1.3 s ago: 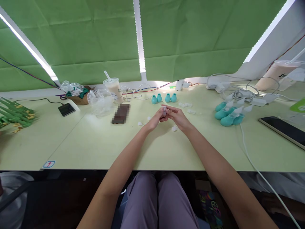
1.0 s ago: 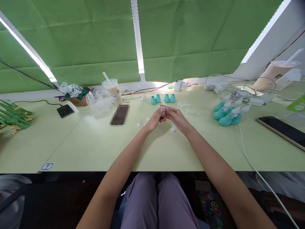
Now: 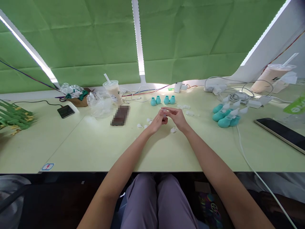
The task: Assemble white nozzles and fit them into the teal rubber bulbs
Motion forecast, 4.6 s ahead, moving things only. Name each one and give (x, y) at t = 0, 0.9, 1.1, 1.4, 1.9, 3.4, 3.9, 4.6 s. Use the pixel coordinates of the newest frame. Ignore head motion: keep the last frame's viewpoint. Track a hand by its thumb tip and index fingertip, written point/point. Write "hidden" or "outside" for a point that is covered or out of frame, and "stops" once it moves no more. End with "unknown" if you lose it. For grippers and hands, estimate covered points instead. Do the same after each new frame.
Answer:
white nozzle base: (165, 111) (150, 107) (146, 109) (148, 112) (150, 112) (153, 110) (156, 113) (133, 98)
white nozzle tip: hidden hidden hidden hidden hidden (161, 112) (159, 115) (172, 105)
left hand: (163, 109)/(165, 119) (152, 105)/(152, 109) (148, 107)/(148, 111) (150, 110)/(150, 113) (152, 110)/(152, 112) (154, 106)/(155, 111) (158, 108)/(159, 113) (136, 97)/(139, 100)
right hand: (164, 111)/(161, 108) (162, 115)/(161, 112) (158, 123)/(154, 118) (155, 124)/(150, 122) (154, 124)/(152, 123) (160, 113)/(160, 110) (158, 114)/(157, 112) (175, 103)/(169, 105)

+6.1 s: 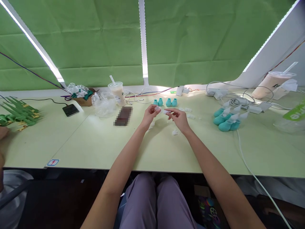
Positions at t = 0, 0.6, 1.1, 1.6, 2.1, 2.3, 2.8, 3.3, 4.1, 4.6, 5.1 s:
white nozzle base: (158, 109) (159, 110) (161, 114) (163, 114) (164, 119) (165, 121) (167, 120) (174, 109) (168, 113) (174, 107) (178, 105)
white nozzle tip: (165, 112) (166, 111) (167, 111) (166, 113) (167, 118) (167, 120) (170, 120) (177, 109) (170, 112) (177, 107) (180, 107)
left hand: (161, 110)/(159, 109) (162, 111)/(160, 109) (166, 116)/(162, 116) (165, 117)/(161, 117) (166, 122)/(161, 121) (166, 123)/(161, 123) (167, 124)/(164, 124) (161, 114)/(161, 119) (169, 116)/(169, 119) (143, 103)/(143, 104) unknown
right hand: (167, 112)/(165, 110) (168, 111)/(166, 108) (168, 112)/(166, 109) (168, 113)/(166, 111) (168, 118)/(166, 118) (168, 120)/(165, 120) (168, 121)/(166, 121) (178, 109)/(176, 109) (170, 112)/(168, 111) (178, 108)/(176, 108) (181, 106)/(180, 107)

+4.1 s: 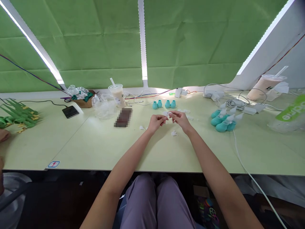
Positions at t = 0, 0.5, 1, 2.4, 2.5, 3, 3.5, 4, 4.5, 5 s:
teal rubber bulb: (155, 106) (155, 106) (155, 106) (155, 106) (155, 106) (155, 106) (158, 108) (163, 122) stops
white nozzle base: (167, 114) (173, 108) (177, 107) (165, 119) (165, 117) (177, 109) (179, 110) (170, 116) (169, 119) (169, 120)
white nozzle tip: (169, 114) (175, 109) (179, 108) (168, 118) (167, 117) (179, 109) (179, 111) (172, 114) (171, 117) (171, 119)
left hand: (168, 117)/(168, 120) (143, 105)/(143, 105) unknown
right hand: (169, 114)/(167, 113) (177, 109)/(175, 110) (180, 108)/(179, 108) (168, 116)/(167, 119) (169, 114)/(167, 117) (181, 107)/(179, 109) (179, 107)/(177, 110) (170, 114)/(169, 114) (168, 119)/(168, 118) (167, 123)/(167, 121)

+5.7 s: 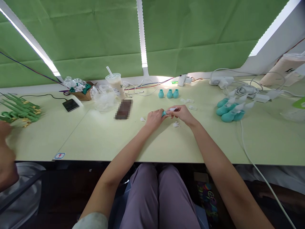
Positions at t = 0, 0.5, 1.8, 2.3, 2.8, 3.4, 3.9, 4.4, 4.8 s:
teal rubber bulb: (164, 114) (167, 114) (208, 111) (210, 111) stops
white nozzle base: (169, 111) (171, 110) hidden hidden (217, 106) stops
white nozzle tip: (172, 109) (174, 109) hidden hidden (220, 103) stops
white nozzle piece: hidden hidden hidden (154, 116) (152, 115) (154, 110) (162, 106) stops
left hand: (169, 116)/(163, 115) (170, 115)/(164, 114) (160, 107)/(160, 104) (155, 110)/(153, 108) (154, 117)/(154, 115) (154, 113)/(155, 110) (162, 107)/(163, 104) (164, 107)/(164, 104) (162, 106)/(163, 103)
right hand: (167, 113)/(167, 112) (168, 113)/(168, 112) (213, 100)/(219, 95) (201, 96)/(200, 92) (170, 114)/(169, 114) (180, 124)/(178, 121) (178, 117)/(178, 117) (169, 104)/(169, 103) (169, 105)/(169, 104)

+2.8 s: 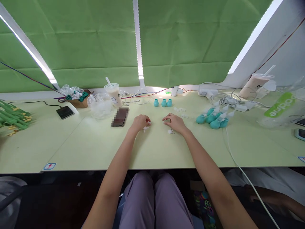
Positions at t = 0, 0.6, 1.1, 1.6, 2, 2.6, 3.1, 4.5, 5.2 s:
white nozzle piece: (148, 123) (150, 118) (157, 114) (159, 114) (157, 113) (149, 114) (149, 117) hidden (161, 114)
left hand: (149, 124)/(150, 122) (150, 121)/(151, 118) (157, 115)/(158, 113) (159, 116)/(159, 113) (157, 114)/(158, 112) (153, 114)/(153, 113) (150, 120)/(152, 116) (183, 116)/(187, 114) (163, 113)/(162, 111)
right hand: (165, 122)/(163, 122) (174, 132)/(172, 129) (172, 125)/(172, 125) (163, 113)/(164, 112) (164, 114)/(163, 113) (169, 118)/(168, 117) (165, 122)/(163, 121) (193, 106)/(190, 105) (170, 110)/(169, 109)

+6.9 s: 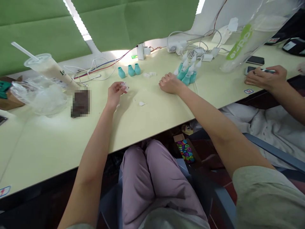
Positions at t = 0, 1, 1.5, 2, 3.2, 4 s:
white nozzle piece: (125, 87) (117, 83) (110, 85) (125, 87) (129, 89) (123, 87)
left hand: (126, 86)/(125, 84) (117, 83)/(116, 81) (110, 84)/(110, 82) (125, 88)/(125, 86) (130, 87)/(132, 86) (122, 83)/(128, 80)
right hand: (158, 85)/(160, 87) (152, 80)/(149, 81) (144, 92)/(144, 90) (135, 85)/(135, 84) (130, 89)/(128, 88) (132, 86)/(129, 87)

